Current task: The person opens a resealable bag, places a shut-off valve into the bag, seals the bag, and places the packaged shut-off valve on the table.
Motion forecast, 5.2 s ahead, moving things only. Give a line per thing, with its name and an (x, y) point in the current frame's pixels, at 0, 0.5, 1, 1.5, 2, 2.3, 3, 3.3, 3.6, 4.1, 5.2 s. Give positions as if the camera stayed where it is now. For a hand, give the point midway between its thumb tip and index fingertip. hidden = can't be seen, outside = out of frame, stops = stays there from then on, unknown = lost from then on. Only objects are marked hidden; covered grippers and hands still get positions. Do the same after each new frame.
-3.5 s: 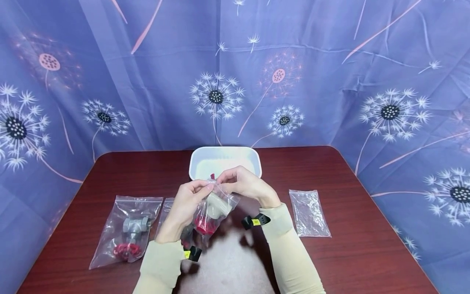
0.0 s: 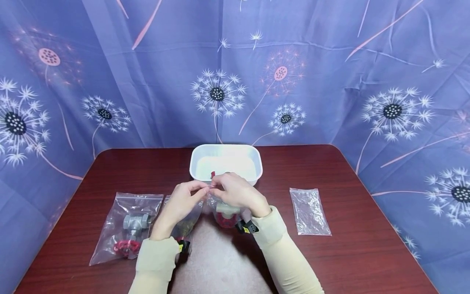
right hand: (213, 192) (213, 192) (214, 194) (217, 195) (219, 195) (218, 193) (217, 198) (219, 198) (222, 198) (221, 195) (221, 193)

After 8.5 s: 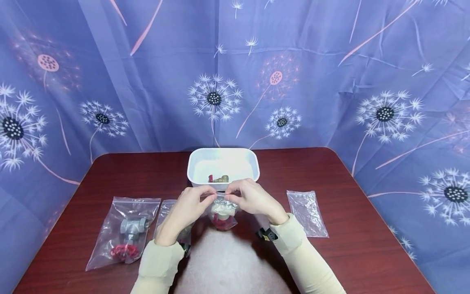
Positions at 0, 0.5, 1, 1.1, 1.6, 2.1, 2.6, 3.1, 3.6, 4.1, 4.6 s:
right hand: (228, 199) (230, 200) (232, 199) (232, 199) (237, 200) (224, 199) (227, 201) (233, 203) (234, 203) (237, 202) (240, 202)

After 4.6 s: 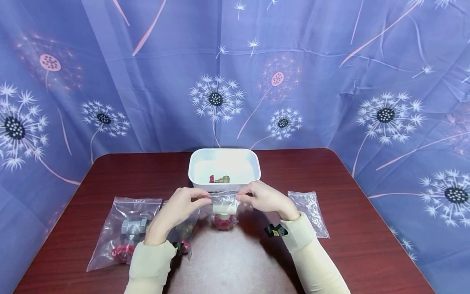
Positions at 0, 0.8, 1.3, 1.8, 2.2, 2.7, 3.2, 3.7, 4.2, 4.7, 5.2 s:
clear zip bag with cream valve with red handwheel: (224, 211) (223, 211) (226, 209) (228, 218) (227, 228) (225, 226) stops
right hand: (242, 203) (230, 201) (230, 197) (234, 200) (233, 209) (232, 209) (230, 208) (234, 201) stops

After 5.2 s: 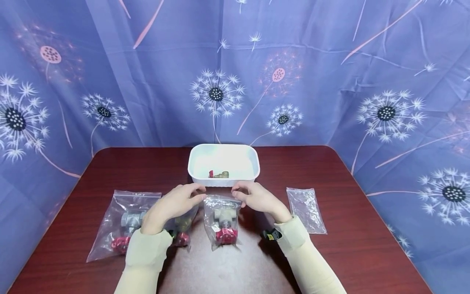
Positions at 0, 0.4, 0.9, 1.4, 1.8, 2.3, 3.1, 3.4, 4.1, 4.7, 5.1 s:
empty clear zip bag: (306, 211) (306, 211) (306, 211) (306, 211) (306, 210) (303, 210) (280, 184) (273, 190) (262, 195) (253, 201) (251, 195)
right hand: (235, 194) (237, 194) (255, 185) (303, 180) (312, 192) (310, 193) (295, 168) (285, 171) (271, 174) (265, 179) (268, 179)

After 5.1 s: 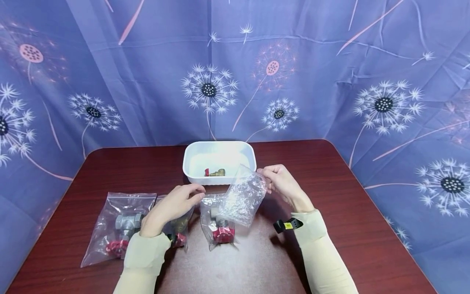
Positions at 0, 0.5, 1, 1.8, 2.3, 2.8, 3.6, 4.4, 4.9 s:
empty clear zip bag: (244, 196) (245, 201) (242, 190) (247, 176) (240, 193) (238, 196) (243, 198) (241, 191) (240, 194)
left hand: (207, 195) (207, 193) (206, 192) (203, 191) (203, 182) (224, 170) (231, 181) (229, 170) (229, 179)
right hand: (264, 177) (260, 179) (255, 174) (256, 155) (243, 168) (238, 173) stops

